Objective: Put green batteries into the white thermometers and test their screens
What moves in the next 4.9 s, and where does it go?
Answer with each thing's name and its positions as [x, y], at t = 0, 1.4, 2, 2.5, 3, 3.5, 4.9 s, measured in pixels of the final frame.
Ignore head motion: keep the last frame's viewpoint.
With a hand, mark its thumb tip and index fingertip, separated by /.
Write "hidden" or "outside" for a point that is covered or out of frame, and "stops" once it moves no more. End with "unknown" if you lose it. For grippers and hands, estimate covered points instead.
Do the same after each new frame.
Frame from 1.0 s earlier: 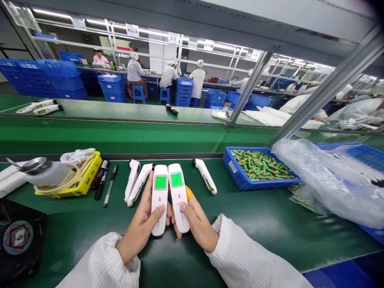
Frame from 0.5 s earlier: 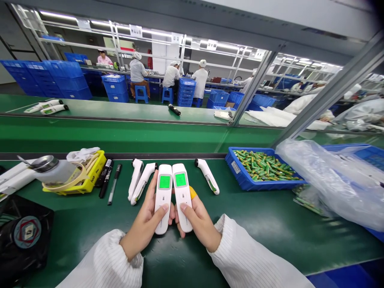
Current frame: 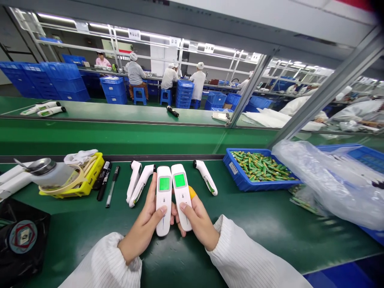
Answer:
white infrared thermometer: [164, 200] [150, 199] [154, 202] [156, 201] [162, 201] [165, 202] [156, 197]
white infrared thermometer: [182, 198] [165, 200] [170, 203] [172, 202] [180, 199] [183, 198] [172, 196]
left hand: [165, 201]/[154, 177] [166, 198]/[145, 173] [168, 201]/[150, 174] [169, 201]/[150, 174] [162, 197]/[151, 178] [161, 198]/[152, 179] [153, 191]/[146, 177]
right hand: [179, 201]/[176, 195] [163, 217]/[165, 221] [159, 224]/[169, 235] [159, 225]/[163, 230] [160, 223]/[158, 218] [162, 225]/[159, 205] [172, 207]/[163, 196]

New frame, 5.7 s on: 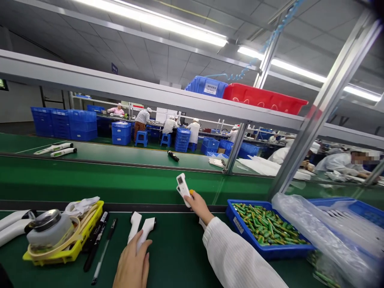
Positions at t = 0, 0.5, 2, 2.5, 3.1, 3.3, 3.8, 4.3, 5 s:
white infrared thermometer: [181, 193] [179, 191] [171, 196] stops
white infrared thermometer: [184, 189] [185, 187] [177, 192] stops
white infrared thermometer: [145, 234] [151, 238] [154, 275] [160, 270] stops
white infrared thermometer: [202, 223] hidden [196, 271] [191, 267] [186, 270] stops
left hand: [147, 250]/[154, 243] [149, 251]/[158, 245] [166, 251]/[159, 240] [169, 260]/[153, 232] [171, 271]/[154, 235] [173, 269]/[154, 235] [171, 270]/[156, 235] stops
right hand: [185, 196]/[185, 197] [186, 195]/[187, 189] [191, 251]/[186, 270] [184, 264]/[181, 259] [186, 272]/[175, 256] [186, 273]/[175, 262] [184, 271]/[174, 260] [185, 272]/[177, 260] [183, 272]/[174, 259]

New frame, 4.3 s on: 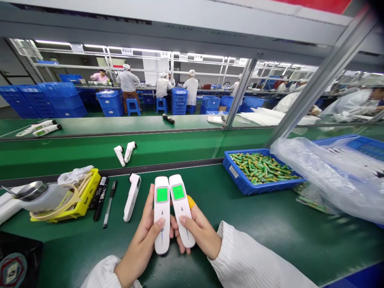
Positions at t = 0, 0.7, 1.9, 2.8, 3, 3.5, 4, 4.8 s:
white infrared thermometer: [162, 214] [160, 216] [146, 217] [149, 222] [148, 225] [146, 228] [155, 224] [147, 218]
white infrared thermometer: [182, 211] [181, 214] [163, 214] [169, 216] [168, 218] [168, 218] [175, 217] [163, 222]
left hand: [162, 213]/[151, 189] [163, 214]/[151, 188] [167, 215]/[158, 196] [170, 219]/[165, 202] [171, 219]/[166, 203] [171, 219]/[165, 200] [163, 214]/[164, 195] [156, 208]/[156, 191]
right hand: [178, 214]/[173, 205] [176, 214]/[171, 205] [166, 227]/[168, 233] [159, 243]/[157, 242] [158, 244]/[157, 241] [159, 244]/[160, 242] [163, 244]/[157, 224] [170, 224]/[166, 221]

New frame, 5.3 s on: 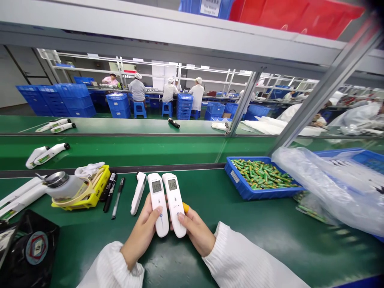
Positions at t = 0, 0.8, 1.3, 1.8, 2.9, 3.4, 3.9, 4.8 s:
white infrared thermometer: [158, 204] [188, 169] [181, 152] [106, 156] stops
white infrared thermometer: [175, 205] [185, 167] [188, 150] [176, 152] stops
white infrared thermometer: [138, 193] [142, 192] [145, 204] [150, 209] [165, 211] [167, 211] stops
left hand: [161, 202]/[159, 187] [142, 193]/[137, 182] [150, 190]/[156, 194] [155, 193]/[160, 191] [168, 212]/[157, 184] [165, 210]/[157, 185] stops
right hand: [177, 213]/[168, 206] [195, 174]/[196, 174] [194, 157]/[196, 156] [196, 167]/[193, 166] [165, 229]/[168, 241] [166, 229]/[162, 235] [166, 229]/[166, 237] [167, 223]/[164, 228]

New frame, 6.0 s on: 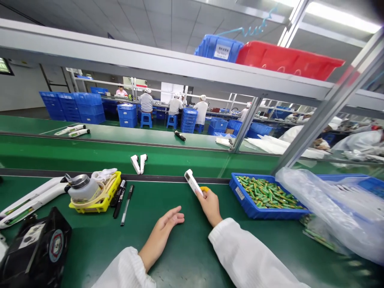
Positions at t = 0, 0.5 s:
white infrared thermometer: [194, 185] [186, 167]
left hand: [177, 212]/[182, 207] [182, 218]/[186, 212]
right hand: [196, 190]/[198, 195] [197, 178]/[195, 180]

